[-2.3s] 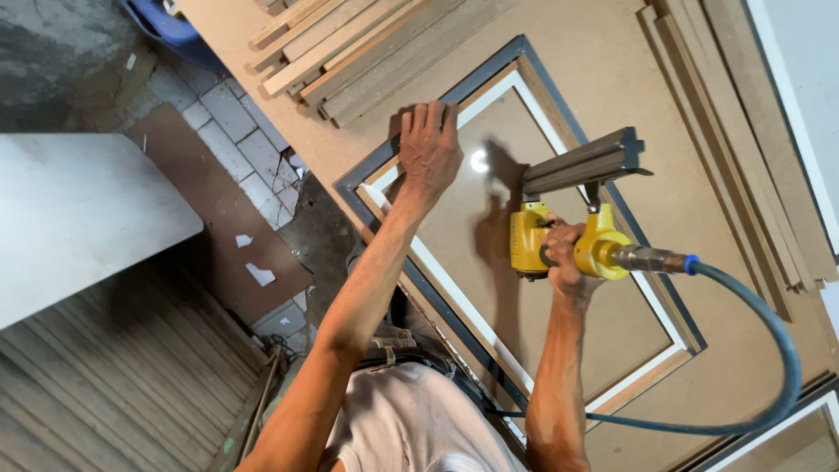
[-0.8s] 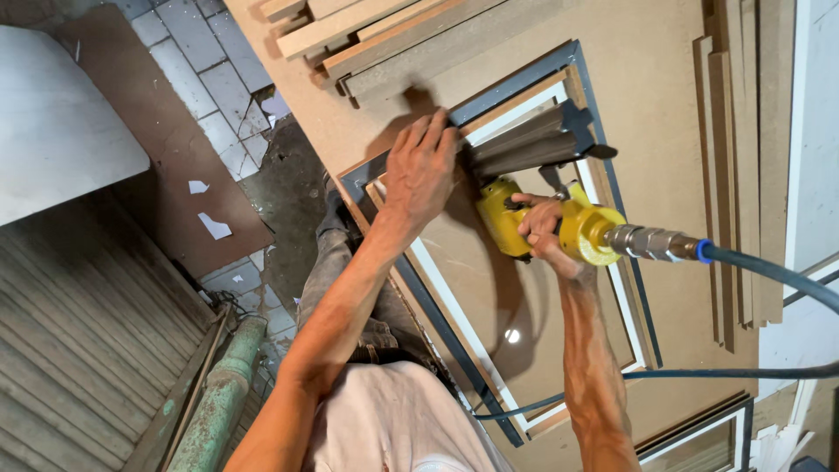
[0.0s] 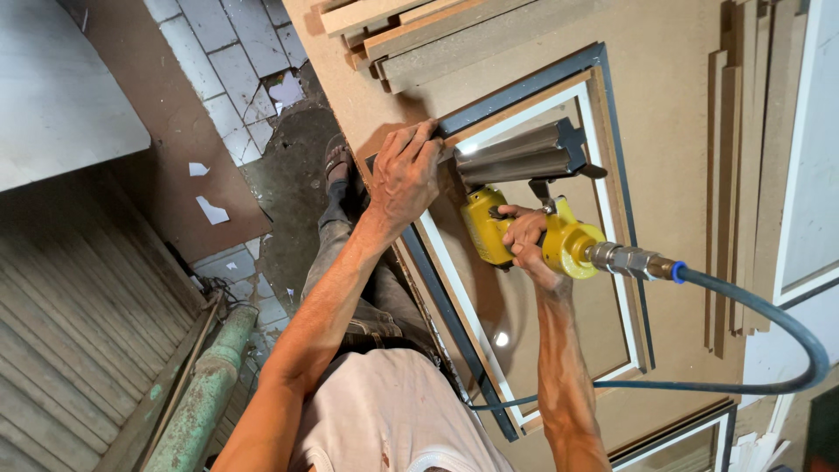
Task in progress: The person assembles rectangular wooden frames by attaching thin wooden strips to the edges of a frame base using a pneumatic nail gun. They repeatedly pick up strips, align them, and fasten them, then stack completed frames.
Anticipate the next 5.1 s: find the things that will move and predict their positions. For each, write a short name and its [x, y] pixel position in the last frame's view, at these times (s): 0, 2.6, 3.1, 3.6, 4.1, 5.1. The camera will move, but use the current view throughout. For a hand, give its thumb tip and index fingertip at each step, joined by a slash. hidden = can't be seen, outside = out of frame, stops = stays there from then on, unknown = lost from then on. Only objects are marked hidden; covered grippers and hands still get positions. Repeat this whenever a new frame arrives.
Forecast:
yellow pneumatic nail gun: [527, 214] hidden [528, 412] stops
black and white glazed frame: [682, 451] [682, 451] [682, 451] outside outside [567, 223]
right hand: [521, 251]/[528, 249] outside outside outside outside [538, 404]/[563, 401]

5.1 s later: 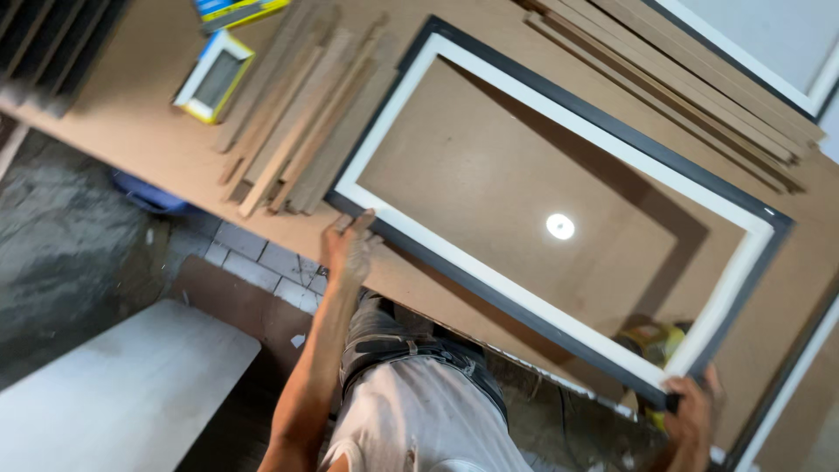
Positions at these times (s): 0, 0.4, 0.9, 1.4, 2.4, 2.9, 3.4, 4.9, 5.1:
yellow pneumatic nail gun: [659, 357] [659, 357] [682, 387] [715, 404] [721, 410] [721, 408] [721, 403] [734, 332] [716, 292]
black and white glazed frame: [553, 210] [490, 202] [450, 194] [505, 230] [508, 240] stops
long thin wooden strip: hidden hidden hidden hidden [659, 119] [587, 142] [560, 168] [542, 173] [539, 171]
left hand: [371, 220]/[359, 220] [337, 219]/[323, 228] [306, 214]/[307, 209] [367, 255]/[348, 266] [629, 96]/[633, 95] [572, 135]/[575, 125] [566, 171]/[576, 167] [612, 207]/[616, 203] [619, 207]/[617, 206]
right hand: [674, 372]/[701, 353] [621, 394]/[631, 385] [670, 419]/[667, 415] [712, 443]/[720, 434] [701, 421]/[727, 431] [705, 419]/[716, 424] [702, 413]/[712, 416] [708, 350]/[714, 357] [698, 305]/[705, 308]

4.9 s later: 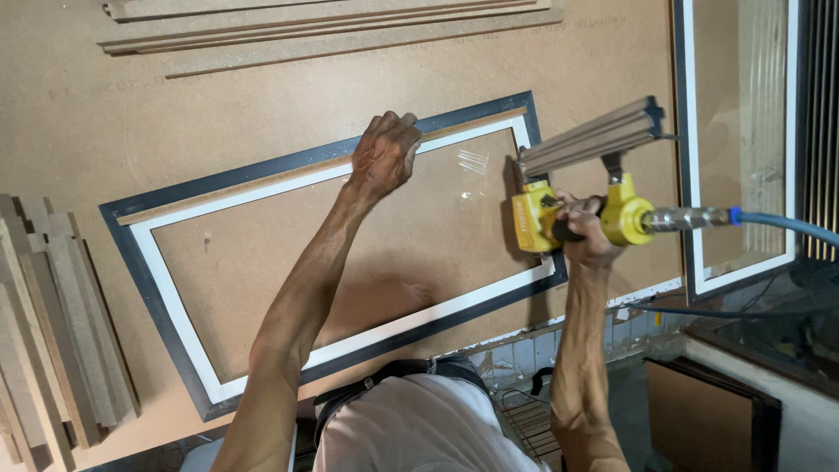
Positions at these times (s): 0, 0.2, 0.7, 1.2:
yellow pneumatic nail gun: [581, 197] [545, 172] [540, 174] [479, 199]
left hand: [415, 145]/[416, 137] [419, 142]/[418, 142] [418, 143]/[420, 137] [387, 150]/[395, 142]
right hand: [581, 216]/[588, 219] [545, 183]/[552, 182] [542, 188]/[547, 190] [483, 218]/[487, 211]

